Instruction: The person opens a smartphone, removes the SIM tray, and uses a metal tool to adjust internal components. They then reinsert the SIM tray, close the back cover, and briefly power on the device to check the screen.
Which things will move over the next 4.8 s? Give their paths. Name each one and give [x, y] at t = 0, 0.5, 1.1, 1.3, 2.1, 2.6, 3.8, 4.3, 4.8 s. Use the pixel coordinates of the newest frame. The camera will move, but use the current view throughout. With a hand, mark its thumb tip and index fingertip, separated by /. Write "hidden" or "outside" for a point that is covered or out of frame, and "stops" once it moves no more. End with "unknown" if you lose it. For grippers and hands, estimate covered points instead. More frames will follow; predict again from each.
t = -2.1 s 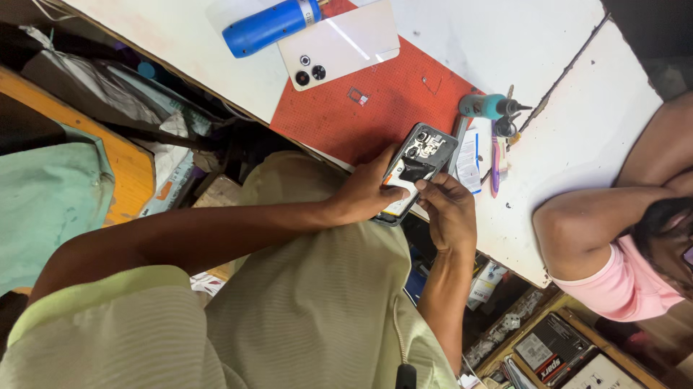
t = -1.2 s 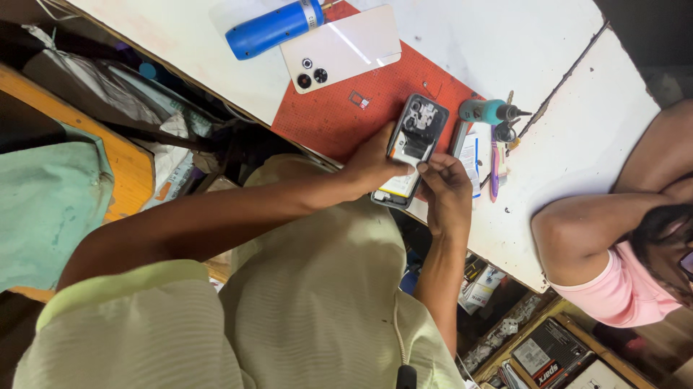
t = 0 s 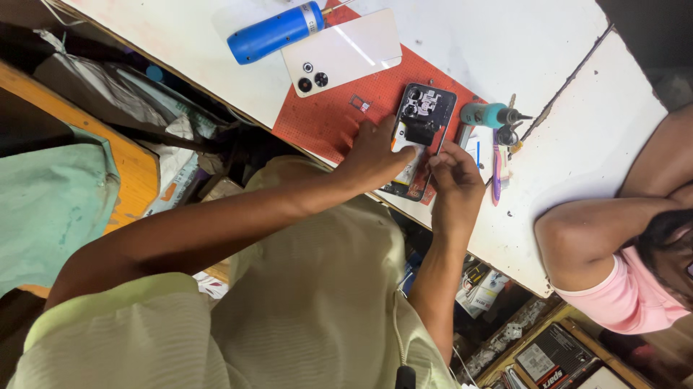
left hand: [414, 152]/[395, 125] [425, 138]/[414, 124] [394, 136]/[382, 119] [387, 148]/[380, 145] [391, 152]/[386, 147] [392, 151]/[385, 148] [400, 157]/[399, 153] [413, 158]/[394, 117] [411, 137]/[403, 119]
right hand: [436, 160]/[442, 144] [417, 164]/[412, 151] [421, 129]/[412, 118] [422, 134]/[413, 121] [426, 129]/[433, 123] [428, 131]/[435, 124] [424, 146]/[426, 127] [444, 145]/[447, 133] [424, 157]/[436, 132]

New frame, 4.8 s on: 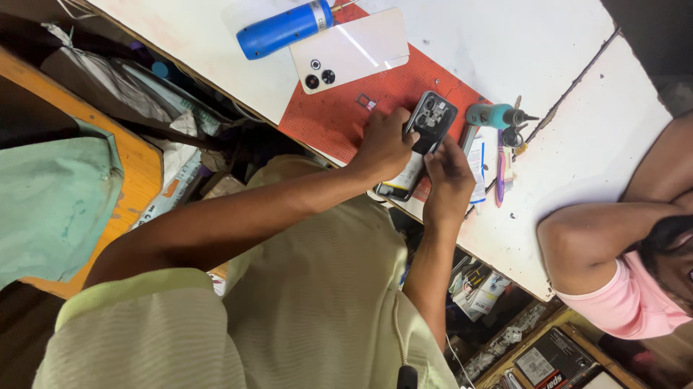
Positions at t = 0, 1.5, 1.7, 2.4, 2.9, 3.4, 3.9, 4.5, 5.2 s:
smartphone with its back cover off: [418, 146] [414, 212] [413, 212] [410, 207] [415, 182] [435, 151] [459, 134] [472, 135] [488, 142]
left hand: [416, 137]/[408, 119] [448, 156]/[445, 153] [444, 160]/[443, 157] [407, 188]/[437, 148] [409, 161]/[433, 117] [425, 127]/[447, 78] [445, 111]/[462, 54] [453, 117]/[467, 56] [456, 156]/[479, 58]
right hand: [428, 157]/[441, 133] [462, 174]/[460, 171] [464, 177]/[462, 170] [444, 197]/[439, 183] [429, 210]/[423, 197] [431, 210]/[434, 187] [433, 206]/[454, 177] [427, 200]/[467, 176] [440, 201]/[484, 179]

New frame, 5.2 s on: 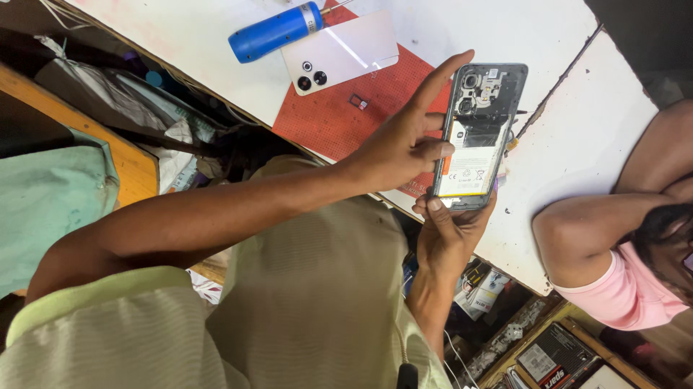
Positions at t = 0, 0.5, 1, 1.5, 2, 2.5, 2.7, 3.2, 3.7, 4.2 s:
smartphone with its back cover off: [479, 136] [485, 139] [482, 140] [453, 147] [448, 147] [444, 162] [441, 168] [441, 176] [442, 198] [448, 206]
left hand: [448, 151]/[466, 54] [453, 175]/[460, 58] [444, 178]/[455, 64] [453, 98]/[474, 73] [446, 99]/[463, 69] [476, 131]/[485, 107] [476, 141]/[476, 121] [482, 153]/[478, 132] [441, 185]/[465, 176] [451, 190]/[469, 182]
right hand: [434, 197]/[478, 174] [436, 198]/[478, 175] [437, 199]/[478, 173] [434, 211]/[468, 175] [417, 179]/[462, 142] [442, 183]/[449, 138] [449, 181]/[439, 143] [455, 183]/[441, 149] [450, 202]/[439, 155] [463, 203]/[456, 156]

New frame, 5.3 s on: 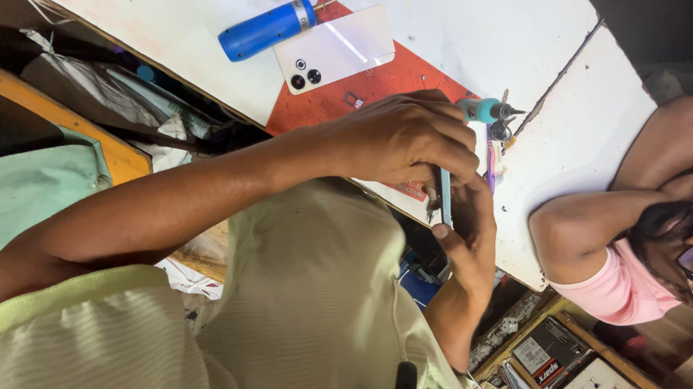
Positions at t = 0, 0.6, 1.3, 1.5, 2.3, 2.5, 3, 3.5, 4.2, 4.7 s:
left hand: [439, 191]/[471, 185] [439, 184]/[464, 178] [433, 186]/[454, 176] [431, 184]/[451, 173] [435, 184]/[453, 173] [432, 182]/[451, 172] [431, 179]/[451, 169] [433, 178]/[446, 165] [433, 178]/[459, 165] [446, 181]/[487, 133]
right hand: [436, 230]/[455, 167] [447, 219]/[444, 161] [445, 216]/[434, 170] [443, 215]/[430, 172] [450, 217]/[430, 171] [449, 218]/[430, 172] [445, 213]/[431, 169] [447, 210]/[431, 166] [447, 214]/[422, 168] [465, 203]/[422, 167]

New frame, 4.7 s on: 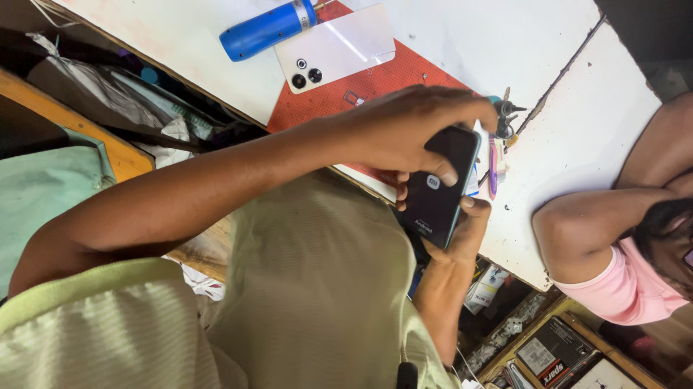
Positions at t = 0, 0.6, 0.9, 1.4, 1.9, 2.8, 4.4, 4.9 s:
smartphone with its back cover off: [440, 186] [454, 174] [450, 164] [414, 140] [416, 155] [409, 144] stops
black mobile phone: hidden hidden hidden hidden hidden [418, 291] [438, 348] hidden
left hand: [447, 179]/[488, 130] [451, 68]/[443, 63] [423, 64]/[418, 64] [412, 78]/[409, 75] [441, 121]/[440, 114] [332, 111]/[333, 110] outside unknown
right hand: [467, 201]/[424, 166] [493, 188]/[432, 152] [458, 173]/[431, 151] [387, 158]/[440, 131] [392, 162]/[435, 136] [439, 326]/[439, 308] [439, 347]/[448, 348] [427, 270]/[432, 261]

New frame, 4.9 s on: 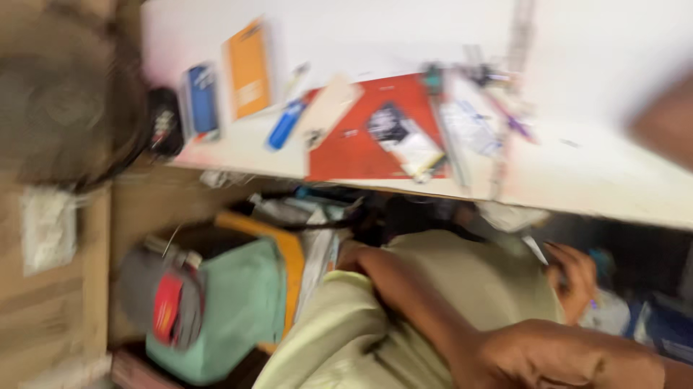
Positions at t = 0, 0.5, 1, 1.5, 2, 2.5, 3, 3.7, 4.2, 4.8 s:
grey pen-shaped screwdriver: [448, 143] [448, 143] [448, 143] [448, 143] [448, 143] [448, 143] [448, 143] [468, 135] [497, 132] [495, 138]
right hand: [548, 263]/[547, 249] [439, 182]/[444, 161] [409, 165]/[425, 126] [443, 139]/[423, 137] [422, 162]/[432, 132] [403, 164]/[418, 129] [429, 164]/[436, 138] [475, 158]/[482, 138] [502, 142]/[506, 126] [486, 152]/[499, 133]

